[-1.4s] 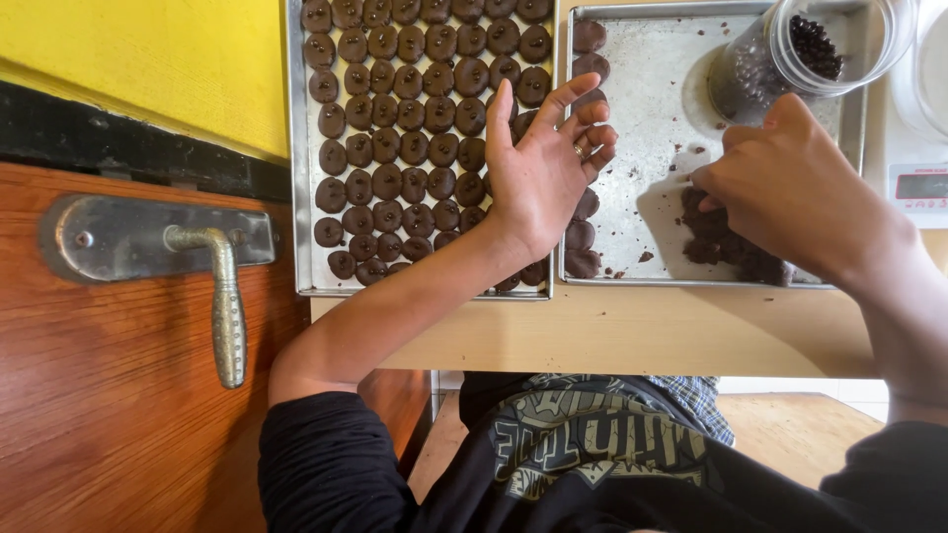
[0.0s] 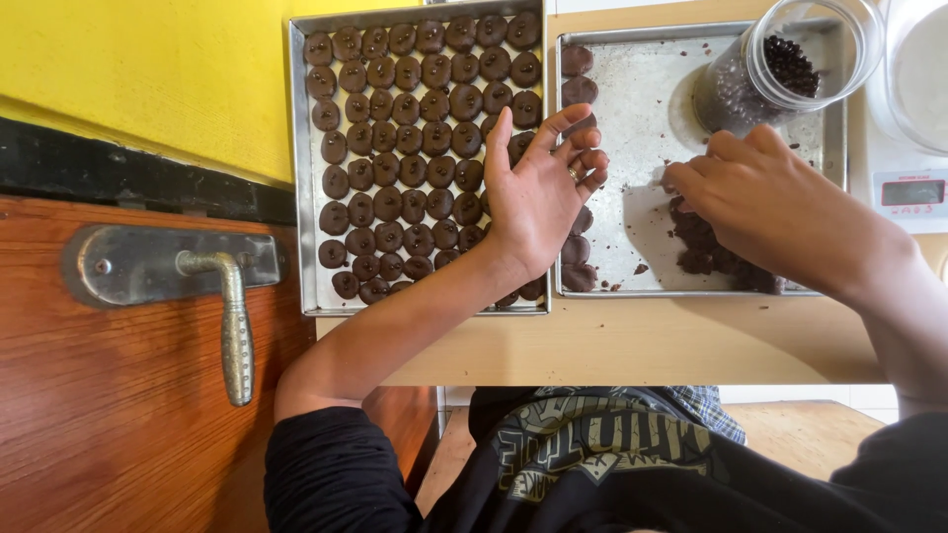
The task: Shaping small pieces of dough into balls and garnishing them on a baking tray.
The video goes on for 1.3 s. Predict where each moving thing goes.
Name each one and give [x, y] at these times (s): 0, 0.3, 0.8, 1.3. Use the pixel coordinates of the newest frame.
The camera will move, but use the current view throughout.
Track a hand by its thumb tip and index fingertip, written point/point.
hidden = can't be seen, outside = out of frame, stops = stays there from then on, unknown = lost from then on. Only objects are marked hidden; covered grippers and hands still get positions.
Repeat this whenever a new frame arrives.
left hand: [508, 111]/[585, 114] [508, 112]/[583, 113] [506, 111]/[582, 113] [561, 112]/[653, 131]
right hand: [727, 190]/[696, 197] [684, 210]/[695, 207] [685, 206]/[668, 193] [610, 188]/[595, 185]

